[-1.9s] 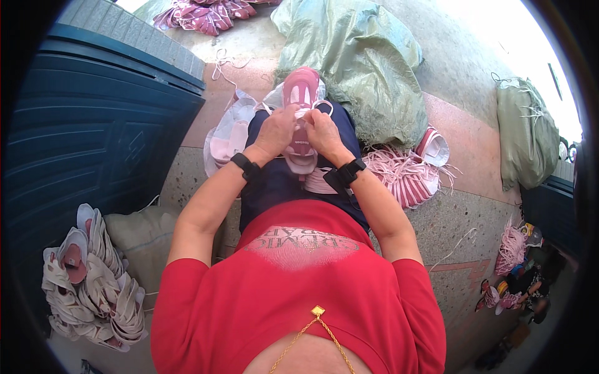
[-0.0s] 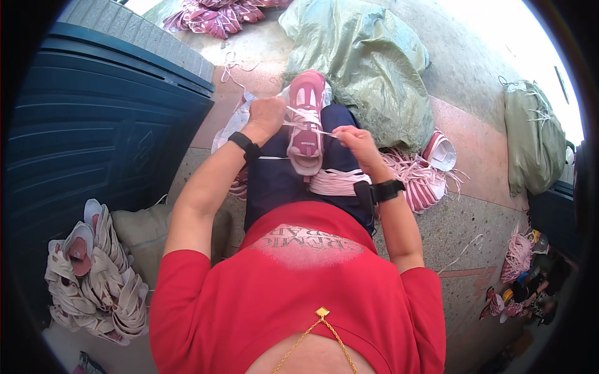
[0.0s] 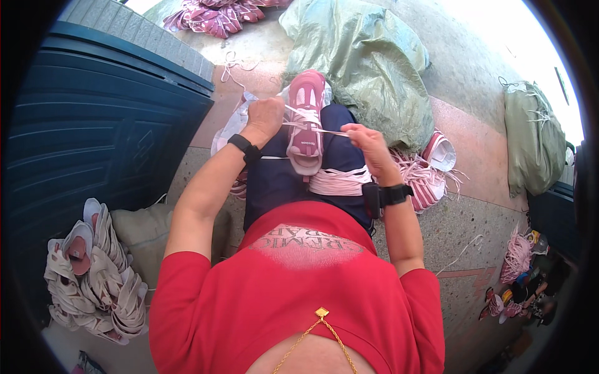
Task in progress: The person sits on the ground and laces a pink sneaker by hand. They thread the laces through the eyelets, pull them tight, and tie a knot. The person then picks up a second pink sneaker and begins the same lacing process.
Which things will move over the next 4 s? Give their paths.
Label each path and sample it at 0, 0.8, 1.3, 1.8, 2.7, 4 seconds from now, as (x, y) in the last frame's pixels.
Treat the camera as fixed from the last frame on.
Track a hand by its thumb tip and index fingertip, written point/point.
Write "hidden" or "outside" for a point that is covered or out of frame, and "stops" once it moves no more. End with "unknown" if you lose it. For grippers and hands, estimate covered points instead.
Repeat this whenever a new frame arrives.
pale pink shoelace: (307, 120) (305, 121) (306, 121) (306, 121) (306, 120) (323, 122)
left hand: (279, 110)/(276, 110) (136, 85)/(141, 86) (190, 97)/(193, 96) (283, 130)/(281, 131) (289, 135)/(288, 130) (331, 118)/(329, 108)
right hand: (353, 134)/(348, 136) (485, 196)/(478, 204) (423, 150)/(419, 145) (303, 153)/(305, 149) (327, 131)/(328, 130) (324, 139)/(326, 132)

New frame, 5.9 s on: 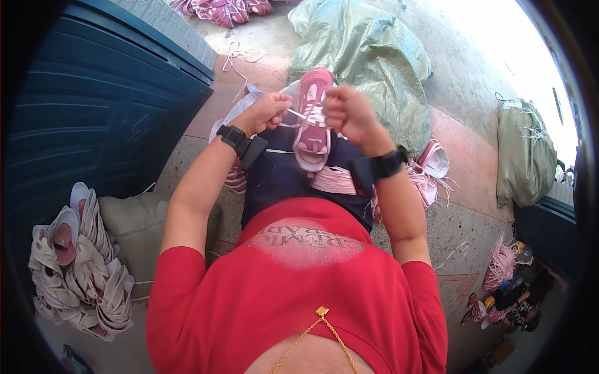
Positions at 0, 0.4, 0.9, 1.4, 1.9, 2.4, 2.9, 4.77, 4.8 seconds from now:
pale pink shoelace: (313, 115) (327, 119) (318, 117) stops
left hand: (291, 104)/(293, 102) (322, 120)/(323, 110) (205, 51)/(208, 51) (290, 121)/(292, 126) (288, 126)/(285, 129) (295, 127)/(290, 129) (299, 133)/(290, 131) (295, 110)/(300, 105) (295, 113)/(301, 108)
right hand: (329, 89)/(339, 98) (499, 67)/(499, 89) (468, 95)/(462, 99) (337, 134)/(338, 138) (332, 134)/(330, 133) (331, 133)/(335, 135) (326, 136)/(335, 137) (390, 91)/(380, 86) (385, 93)/(375, 87)

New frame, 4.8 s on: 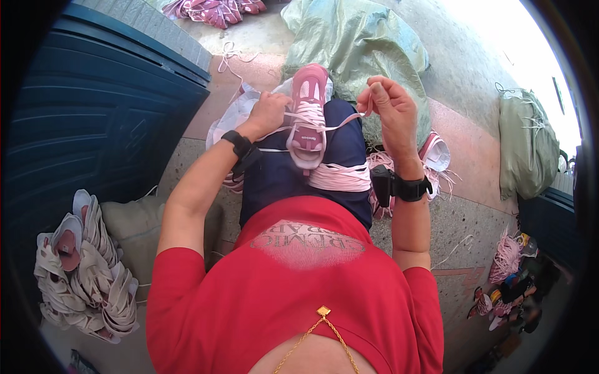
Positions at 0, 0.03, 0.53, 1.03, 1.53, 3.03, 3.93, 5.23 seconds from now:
pale pink shoelace: (310, 115) (310, 114) (331, 136) (333, 128) (308, 116) stops
left hand: (288, 108)/(293, 103) (289, 112)/(294, 106) (320, 122)/(316, 122) (341, 124)/(335, 124) (290, 113)/(296, 101) (233, 49)/(240, 50) (280, 135)/(279, 134) (283, 126)/(280, 124)
right hand: (379, 84)/(370, 79) (374, 86)/(365, 81) (361, 112)/(353, 108) (366, 104)/(351, 94) (319, 121)/(320, 123) (405, 79)/(398, 85) (326, 135)/(326, 134) (331, 131)/(335, 132)

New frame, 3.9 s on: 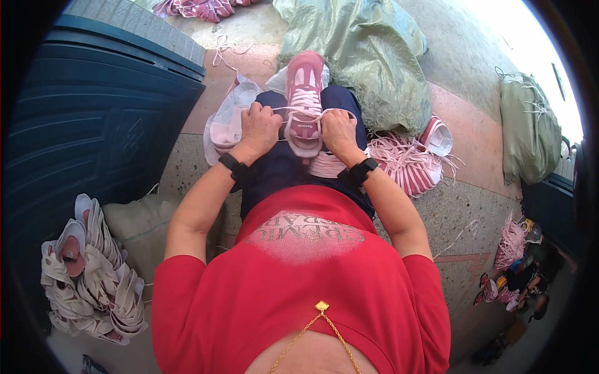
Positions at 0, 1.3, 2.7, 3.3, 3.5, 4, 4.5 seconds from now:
pink sneaker upper: (228, 118) (228, 118) (235, 106) (196, 115) (194, 126) (175, 160) (171, 149)
pale pink shoelace: hidden hidden (333, 151) (355, 104) (377, 125) (285, 101) (316, 118)
stack of pink sneaker uppers: (223, 162) (223, 162) (223, 162) (223, 162) (223, 162) (223, 162) (223, 132)
left hand: (277, 125)/(276, 124) (280, 115)/(277, 113) (219, 120)/(210, 118) (172, 121)/(167, 129) (183, 111)/(175, 120) (208, 110)/(209, 112) (227, 139)/(230, 135)
right hand: (324, 122)/(325, 121) (330, 118)/(333, 118) (341, 152)/(341, 149) (380, 109)/(378, 101) (380, 81)/(366, 65) (262, 111)/(266, 115) (299, 119)/(305, 123)

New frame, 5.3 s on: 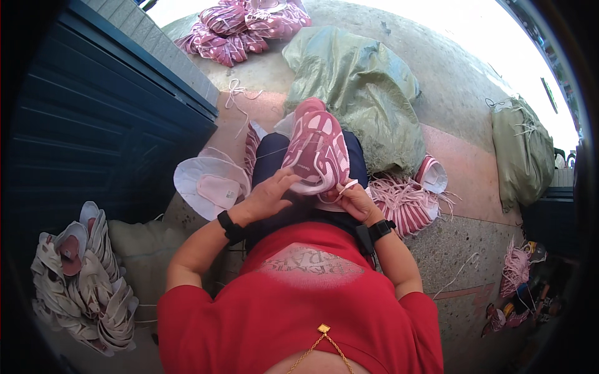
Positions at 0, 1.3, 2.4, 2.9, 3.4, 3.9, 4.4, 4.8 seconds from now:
pink sneaker upper: (315, 151) (309, 142) (310, 146) (310, 149) (311, 137) (311, 137) (312, 145) (312, 145)
pale pink shoelace: (348, 185) (350, 154) (342, 150) (336, 159) (349, 166) (324, 147) (318, 133) (317, 133)
left hand: (293, 197)/(298, 178) (307, 190)/(312, 180) (293, 116)/(284, 122) (308, 102)/(301, 102) (311, 142)/(313, 154) (319, 149)/(317, 157) (308, 137)/(310, 127) (308, 137)/(311, 127)
right hand: (336, 184)/(331, 179) (321, 163)/(331, 164) (352, 151)/(349, 146) (344, 167)/(337, 158) (315, 164)/(309, 162) (330, 134)/(324, 138) (323, 135)/(326, 141) (319, 134)/(323, 140)

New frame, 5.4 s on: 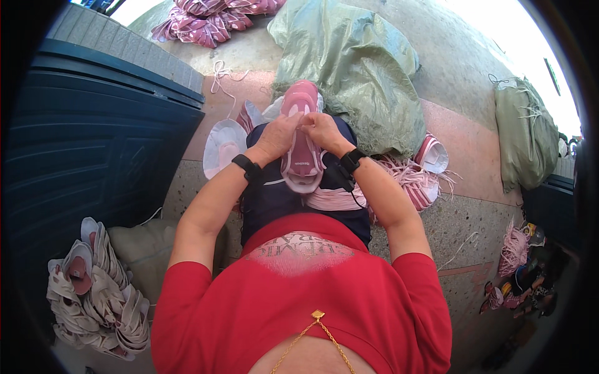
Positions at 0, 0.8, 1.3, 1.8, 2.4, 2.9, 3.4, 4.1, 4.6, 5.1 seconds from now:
pale pink shoelace: (305, 122) (306, 133) (313, 183) (316, 128) (312, 125) (309, 126) (313, 126) (302, 129) (296, 118) (298, 119)
left hand: (295, 128)/(302, 112) (45, 209)/(46, 213) (36, 197)/(40, 199) (289, 127)/(290, 127) (309, 124)/(312, 127) (300, 121)/(300, 116) (314, 132)/(305, 132) (270, 143)/(274, 136) (284, 124)/(284, 126) (291, 126)/(286, 129)
right hand: (304, 127)/(305, 126) (444, 158)/(439, 152) (579, 192)/(578, 183) (339, 136)/(337, 130) (322, 127)/(320, 128) (314, 128)/(318, 125) (317, 135)/(315, 130) (291, 173)/(288, 167) (300, 118)/(306, 119) (302, 113)/(307, 119)

